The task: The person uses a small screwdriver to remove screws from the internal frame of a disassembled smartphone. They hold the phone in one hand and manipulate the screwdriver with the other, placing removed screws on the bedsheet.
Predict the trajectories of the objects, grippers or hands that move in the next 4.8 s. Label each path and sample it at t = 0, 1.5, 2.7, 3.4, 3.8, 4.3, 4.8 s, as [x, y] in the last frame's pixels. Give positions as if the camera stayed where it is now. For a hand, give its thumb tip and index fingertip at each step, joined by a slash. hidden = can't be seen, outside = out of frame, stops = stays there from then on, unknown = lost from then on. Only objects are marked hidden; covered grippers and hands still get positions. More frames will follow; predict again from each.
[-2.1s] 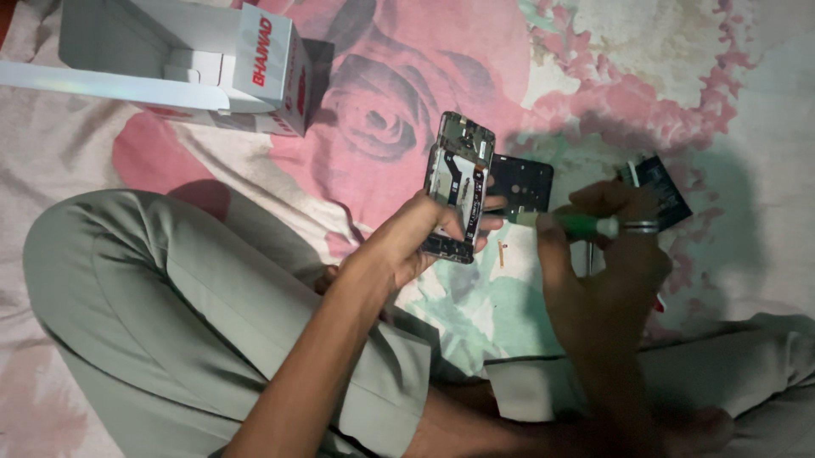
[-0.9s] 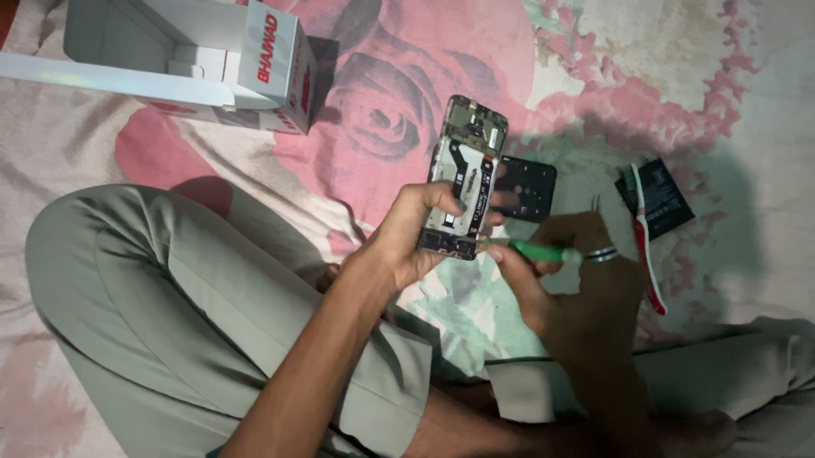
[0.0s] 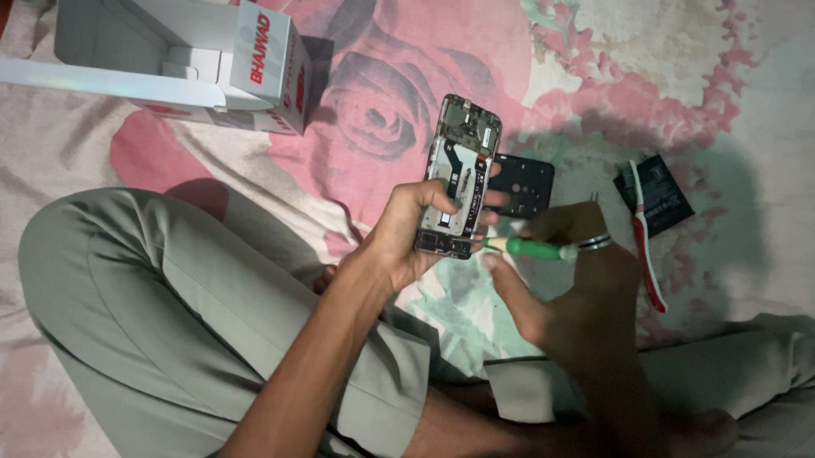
green screwdriver: [520, 246] [592, 213] [539, 244] [522, 243] stops
right hand: [508, 260]/[538, 236] [566, 212]/[607, 190] [527, 246]/[558, 221] [509, 253]/[534, 236] [515, 253]/[540, 233] [511, 253]/[542, 230] [514, 243]/[540, 229]

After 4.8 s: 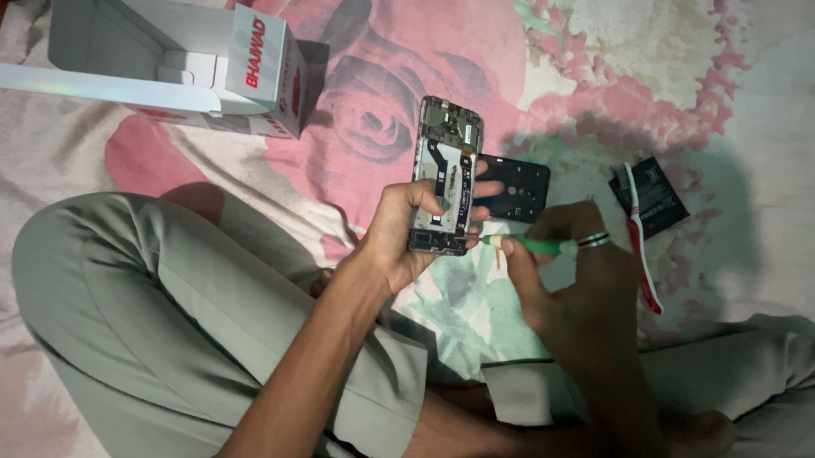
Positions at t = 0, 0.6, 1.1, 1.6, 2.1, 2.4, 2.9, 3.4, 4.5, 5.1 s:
opened smartphone: [447, 176] [446, 176] [446, 176] [460, 186] [459, 187] [457, 186] [457, 184] [472, 184] [429, 156] [403, 139]
green screwdriver: [520, 243] [521, 243] [542, 237] [551, 210] [549, 209] [577, 218] [583, 234] [572, 236] stops
small black speaker module: [437, 242] [437, 243] [438, 242] [444, 250] [444, 249] [444, 248] [445, 245] [461, 249] [538, 248] [536, 271]
left hand: [435, 204]/[482, 165] [435, 205]/[481, 165] [433, 206]/[480, 166] [446, 216]/[499, 185] [445, 215]/[494, 187] [444, 212]/[494, 185] [449, 202]/[496, 179] [445, 152]/[506, 173] [428, 160]/[469, 130] [426, 224]/[438, 107]
right hand: [511, 246]/[536, 231] [507, 246]/[538, 228] [528, 239]/[567, 225] [551, 219]/[565, 197] [546, 219]/[561, 195] [562, 222]/[573, 204] [584, 242]/[596, 232] [453, 278]/[467, 232] [549, 250]/[549, 243] [570, 277]/[596, 267]

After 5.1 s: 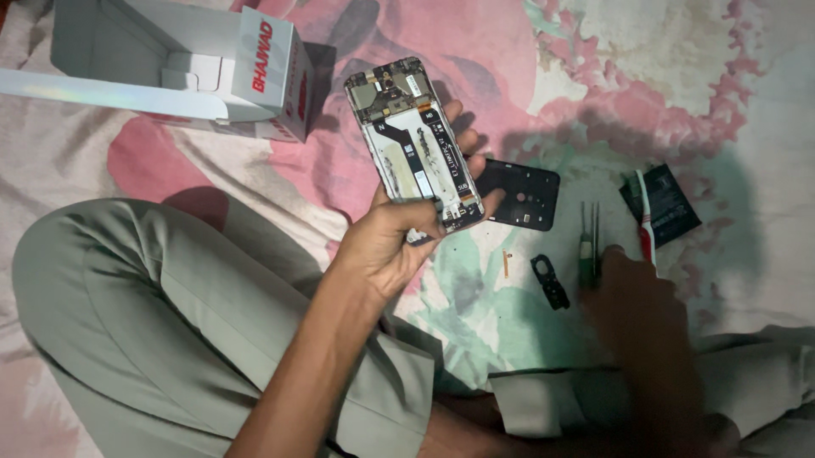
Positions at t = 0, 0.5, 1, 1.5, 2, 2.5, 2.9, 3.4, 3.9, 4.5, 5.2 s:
opened smartphone: [415, 149] [411, 148] [394, 139] [370, 137] [363, 142] [387, 153] [435, 182] [449, 182] [454, 177] stops
green screwdriver: [586, 254] [588, 250] [553, 203] [501, 238] [469, 241] [479, 238] [588, 213] [617, 217] [595, 214] [587, 219] [601, 220]
left hand: [438, 238]/[450, 114] [425, 234]/[454, 104] [406, 220]/[440, 103] [421, 210]/[403, 88] [417, 205]/[402, 90] [426, 215]/[429, 126] [439, 242]/[441, 170] [438, 227]/[431, 171] [500, 216]/[505, 185] [501, 208]/[507, 195] [500, 212]/[500, 194]
right hand: [582, 288]/[608, 277] [579, 285]/[604, 278] [591, 233]/[604, 205] [538, 241]/[536, 230] [507, 243]/[510, 237] [518, 240]/[517, 231] [642, 224]/[633, 207] [661, 221]/[645, 204] [641, 213]/[611, 212] [638, 217]/[611, 215] [657, 211]/[641, 208]

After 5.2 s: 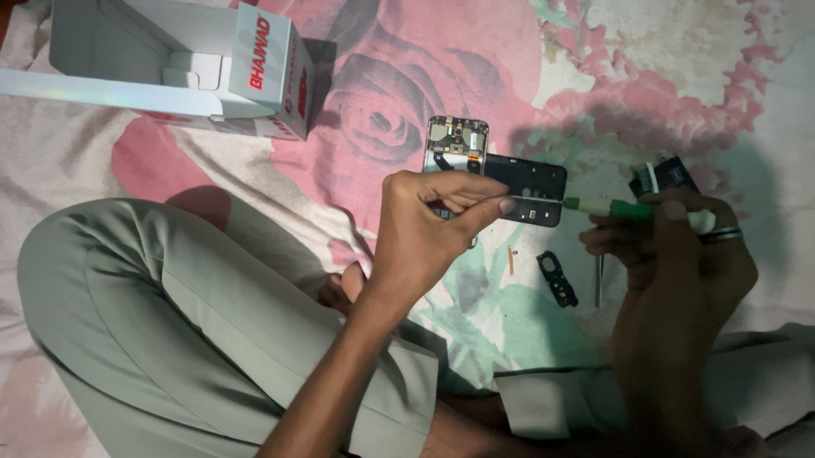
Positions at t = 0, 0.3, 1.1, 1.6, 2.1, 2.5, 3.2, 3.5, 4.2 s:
opened smartphone: [453, 163] [453, 163] [453, 163] [453, 163] [453, 163] [453, 163] [456, 185] [456, 184] [441, 151]
green screwdriver: [611, 209] [604, 210] [599, 215] [584, 220] [578, 233] [586, 227] [600, 227] [602, 226] [609, 236]
left hand: [504, 204]/[503, 186] [501, 204]/[505, 190] [496, 207]/[500, 195] [496, 210]/[493, 204] [503, 221]/[492, 215] [511, 226]/[502, 208] [460, 217]/[415, 181] [454, 224]/[417, 180] [442, 209]/[435, 136]
right hand: [671, 200]/[653, 199] [659, 205]/[649, 205] [651, 210]/[646, 207] [620, 224]/[626, 212] [578, 230]/[615, 216] [593, 224]/[625, 219] [611, 220]/[638, 220] [614, 225]/[646, 219] [631, 232]/[676, 226]

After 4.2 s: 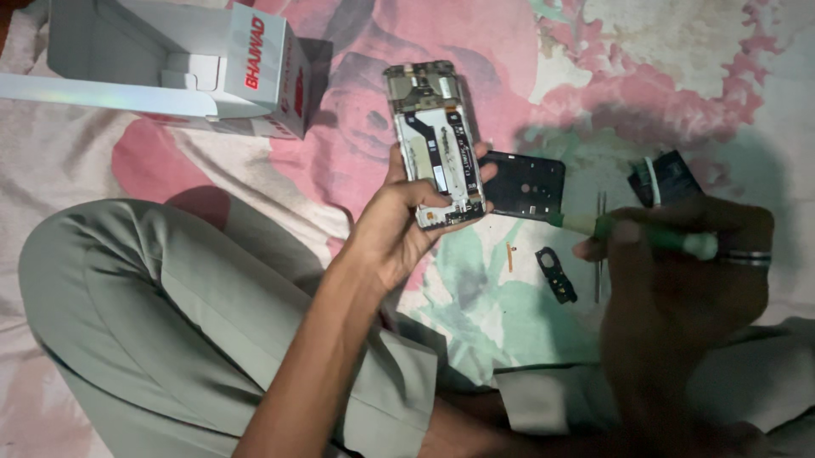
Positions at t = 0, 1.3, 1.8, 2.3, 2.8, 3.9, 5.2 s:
opened smartphone: [434, 145] [421, 154] [425, 154] [435, 166] [447, 173] stops
green screwdriver: [604, 226] [546, 241] [542, 240] [534, 257] [530, 255] [525, 259] [520, 264]
left hand: [437, 204]/[430, 132] [445, 229]/[460, 138] [451, 230]/[461, 138] [443, 231]/[472, 158] [446, 231]/[492, 179] [444, 225]/[484, 184] [445, 225]/[484, 187]
right hand: [626, 222]/[671, 214] [549, 244]/[571, 231] [545, 237]/[574, 219] [530, 249]/[563, 241] [532, 256]/[559, 240] [532, 249]/[540, 236] [531, 257]/[525, 238]

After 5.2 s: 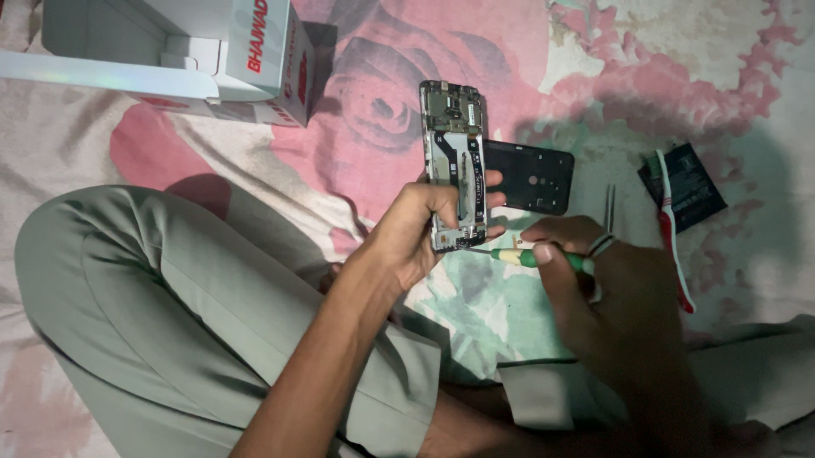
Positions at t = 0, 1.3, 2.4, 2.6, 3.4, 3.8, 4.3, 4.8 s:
opened smartphone: [455, 165] [437, 163] [476, 156] [485, 160] [488, 163] [493, 162] [489, 152] [492, 149]
green screwdriver: [531, 257] [491, 333] stops
small black speaker module: hidden [561, 264] [476, 238] [474, 245] [482, 245] [489, 245] [500, 241] [511, 239]
left hand: [451, 216]/[491, 178] [450, 177]/[482, 170] [430, 121]/[514, 139] [430, 124]/[521, 140] [438, 129]/[528, 138] [487, 222]/[525, 168] [486, 253]/[522, 160] [508, 258]/[529, 150]
right hand: [541, 250]/[534, 230] [553, 287]/[580, 283] [505, 254]/[503, 232] [501, 255]/[495, 237] [506, 251]/[501, 228] [509, 249]/[531, 234] [522, 242]/[545, 237] [532, 238]/[531, 250]

